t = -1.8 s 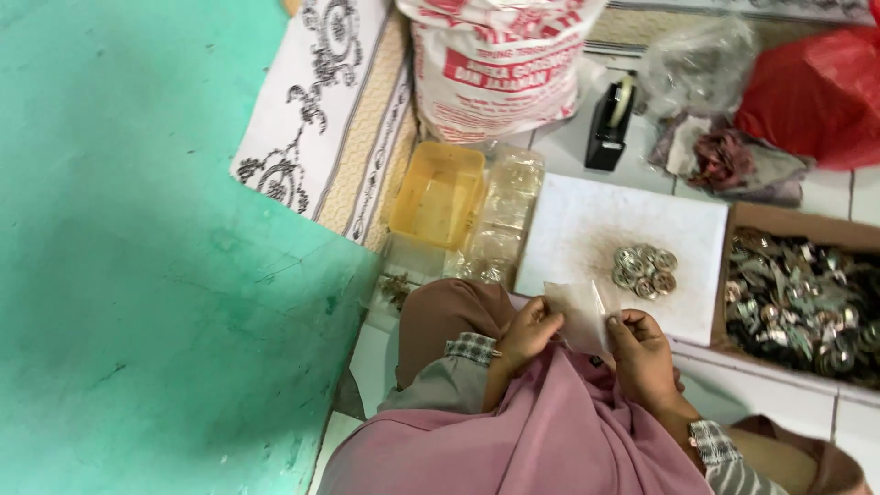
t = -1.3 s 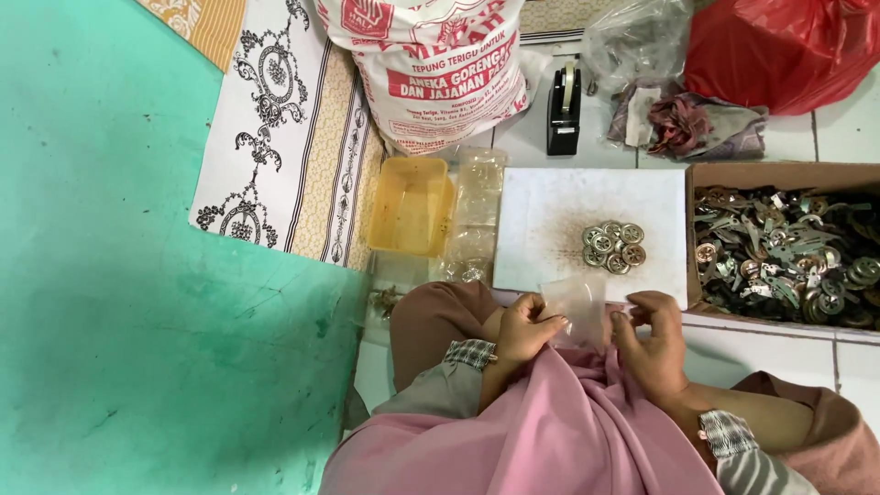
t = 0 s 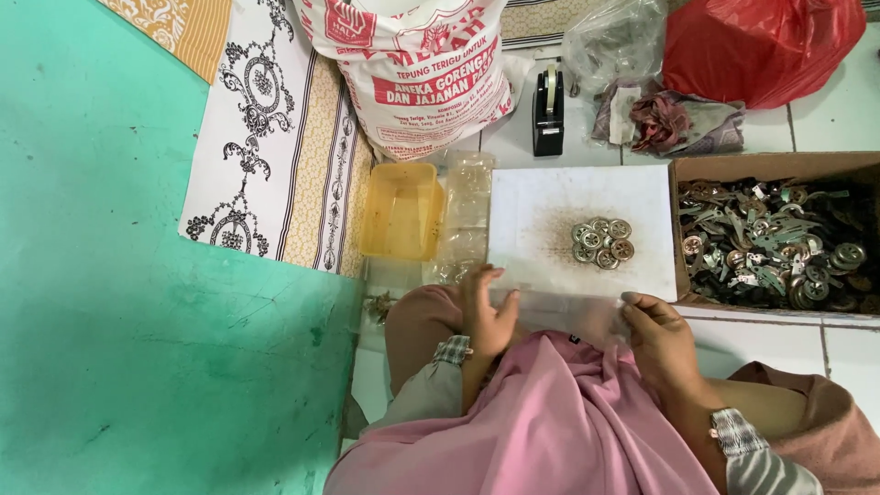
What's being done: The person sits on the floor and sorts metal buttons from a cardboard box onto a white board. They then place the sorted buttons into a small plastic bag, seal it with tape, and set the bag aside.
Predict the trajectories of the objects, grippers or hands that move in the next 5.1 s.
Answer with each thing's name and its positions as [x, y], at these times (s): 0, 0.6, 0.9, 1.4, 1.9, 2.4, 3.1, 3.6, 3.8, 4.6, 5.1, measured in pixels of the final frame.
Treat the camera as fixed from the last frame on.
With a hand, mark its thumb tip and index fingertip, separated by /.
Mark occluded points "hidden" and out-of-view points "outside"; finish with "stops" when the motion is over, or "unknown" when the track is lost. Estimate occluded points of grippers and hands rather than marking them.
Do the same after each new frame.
small clear plastic bag: [567, 313] [547, 286] [549, 283] [544, 281] [545, 281] [566, 295] [610, 311] [591, 315] [587, 316] [586, 289] [586, 255]
round metal button: [622, 249] [622, 249] [622, 249] [622, 249] [622, 249] [622, 249] [622, 249] [622, 249] [624, 250] [586, 274] hidden
left hand: [518, 288]/[506, 273] [566, 310]/[569, 302] [574, 327]/[569, 297] [568, 315]/[561, 297] [565, 305]/[559, 302] [559, 310]/[550, 301] [605, 325]/[608, 325] [572, 291]/[563, 299] [576, 291]/[566, 296] [566, 284]/[561, 289] [566, 263]/[569, 262]
right hand: [619, 308]/[621, 295] [580, 329]/[584, 302] [583, 325]/[590, 303] [562, 336]/[574, 317] [576, 327]/[582, 308] [605, 306]/[602, 305] [628, 287]/[623, 282] [632, 252]/[641, 246] [625, 251]/[639, 240] [603, 261]/[602, 245] [622, 276]/[619, 248]

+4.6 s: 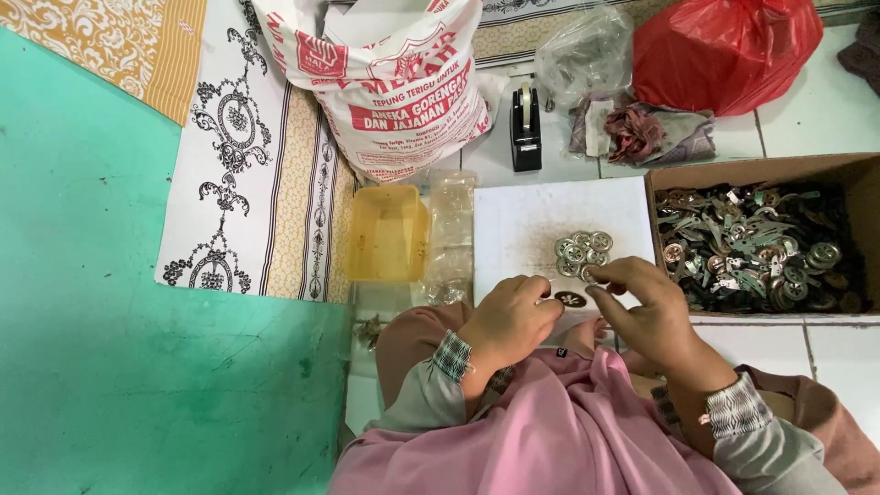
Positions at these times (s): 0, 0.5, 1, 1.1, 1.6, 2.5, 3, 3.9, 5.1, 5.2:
small clear plastic bag: [572, 313] [569, 284] [574, 270] [571, 263] [576, 269] [561, 267] [568, 271] [547, 250] [560, 274] [557, 273]
round metal button: hidden hidden [609, 267] [630, 238] hidden hidden hidden hidden hidden hidden
left hand: [552, 310]/[548, 314] [549, 293]/[552, 292] [551, 276]/[553, 284] [547, 274]/[549, 283] [557, 296]/[567, 293] [541, 276]/[541, 280] [548, 281]/[547, 286] [532, 267]/[532, 270] [536, 280]/[534, 282] [536, 278]/[535, 279]
right hand: [586, 286]/[584, 271] [608, 291]/[603, 263] [608, 269]/[610, 259] [646, 243]/[651, 234] [632, 231]/[631, 220] [612, 244]/[610, 238] [600, 256]/[599, 237] [602, 269]/[603, 260] [592, 267]/[596, 261] [581, 266]/[589, 259]

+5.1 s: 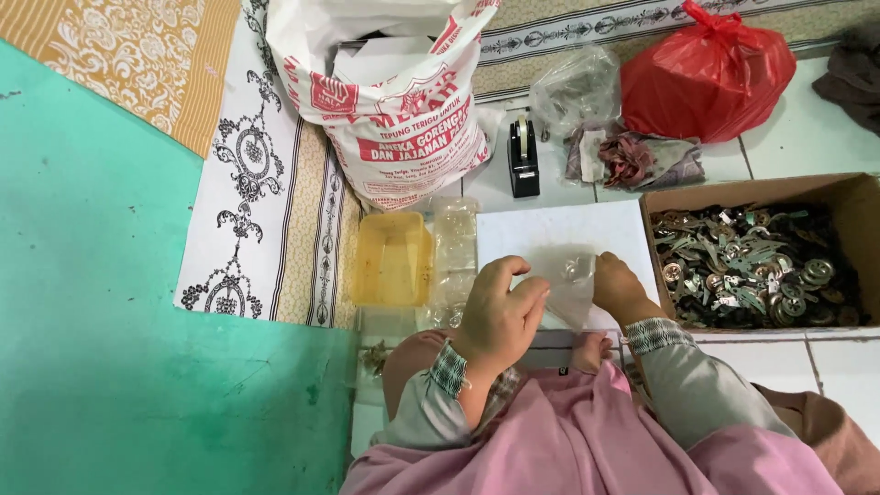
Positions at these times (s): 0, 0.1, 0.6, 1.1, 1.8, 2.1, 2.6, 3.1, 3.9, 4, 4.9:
small clear plastic bag: [564, 282] [561, 281] [557, 284] [564, 283] [558, 292] [552, 277] [547, 262] [549, 268] [548, 272] [545, 272] [542, 269]
round metal button: hidden hidden hidden hidden [582, 255] [581, 254] [595, 216] hidden hidden hidden hidden
round metal button: hidden hidden hidden hidden hidden hidden hidden hidden [573, 279] [574, 278] [578, 250]
right hand: [593, 280]/[596, 275] [583, 280]/[590, 273] [576, 279]/[584, 263] [600, 251]/[605, 244] [590, 262]/[591, 250] [587, 261]/[586, 245] [615, 220]/[618, 209] [568, 251]/[560, 245] [564, 287]/[580, 276] [564, 286]/[576, 275] [568, 252]/[563, 245]

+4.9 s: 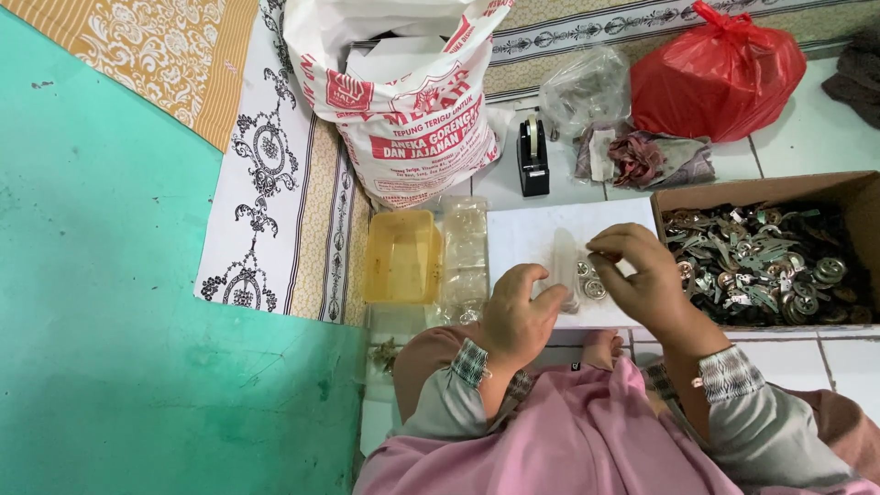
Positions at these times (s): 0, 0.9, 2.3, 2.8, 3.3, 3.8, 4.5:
small clear plastic bag: [564, 272] [565, 281] [575, 305] [588, 288] [595, 294] [601, 282] [572, 274]
round metal button: hidden [597, 286] [589, 311] [614, 304] [598, 279] hidden hidden
left hand: [554, 292]/[561, 292] [551, 297]/[553, 299] [564, 311]/[558, 320] [563, 289]/[567, 289] [577, 291]/[580, 294] [576, 276]/[580, 281] [560, 293]/[560, 296]
right hand: [590, 255]/[585, 248] [591, 294]/[604, 283] [591, 312]/[586, 304] [620, 304]/[609, 301] [612, 279]/[613, 275] [619, 237]/[623, 230] [583, 272]/[593, 270]

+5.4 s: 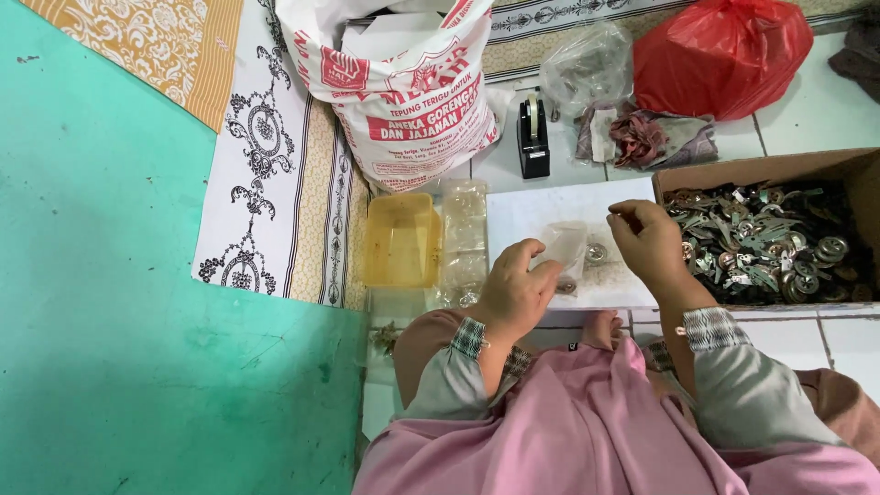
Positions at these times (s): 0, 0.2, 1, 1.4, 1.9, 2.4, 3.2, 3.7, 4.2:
small clear plastic bag: [564, 256] [569, 254] [563, 255] [567, 263] [565, 266] [569, 272] [613, 198] [597, 246] [598, 238]
round metal button: [595, 253] [598, 252] [595, 257] [570, 226] hidden hidden hidden hidden hidden
left hand: [552, 268]/[554, 273] [555, 265]/[554, 267] [556, 274]/[555, 275] [551, 271]/[552, 275] [547, 266]/[548, 269] [545, 262]/[543, 263] [591, 171]/[602, 164] [579, 304]/[585, 307] [593, 264]/[604, 249]
right hand: [615, 218]/[613, 210] [604, 250]/[604, 241] [595, 260]/[602, 251] [582, 228]/[584, 215] [591, 268]/[578, 257] [605, 270]/[605, 264] [647, 183]/[646, 175] [627, 304]/[624, 303] [605, 280]/[610, 249]

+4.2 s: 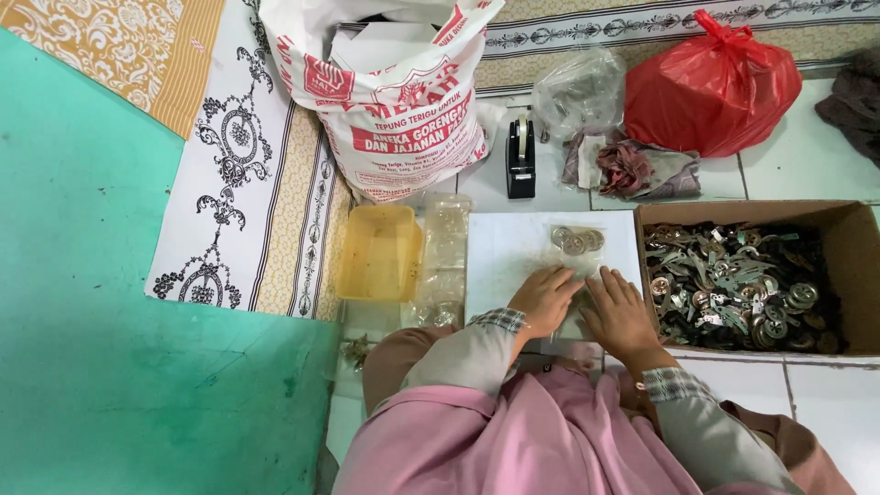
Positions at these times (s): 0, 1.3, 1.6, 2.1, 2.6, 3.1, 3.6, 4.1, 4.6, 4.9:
small clear plastic bag: [577, 268] [574, 277] [570, 280] [574, 283] [572, 288] [572, 290] [572, 285] [572, 283] [571, 284] [568, 289]
left hand: [571, 297]/[582, 282] [576, 317]/[576, 264] [564, 334]/[564, 284] [563, 339]/[561, 288] [534, 344]/[554, 325] [547, 345]/[552, 333] [549, 325]/[542, 328] [559, 328]/[555, 325] [557, 328]/[552, 325] [556, 338]/[547, 334]
right hand: [582, 311]/[589, 280] [569, 297]/[579, 264] [568, 296]/[578, 264] [583, 352]/[581, 316] [601, 354]/[584, 328] [593, 348]/[592, 345] [598, 327]/[599, 316] [594, 331]/[598, 322] [583, 342]/[589, 326] [586, 343]/[587, 338]

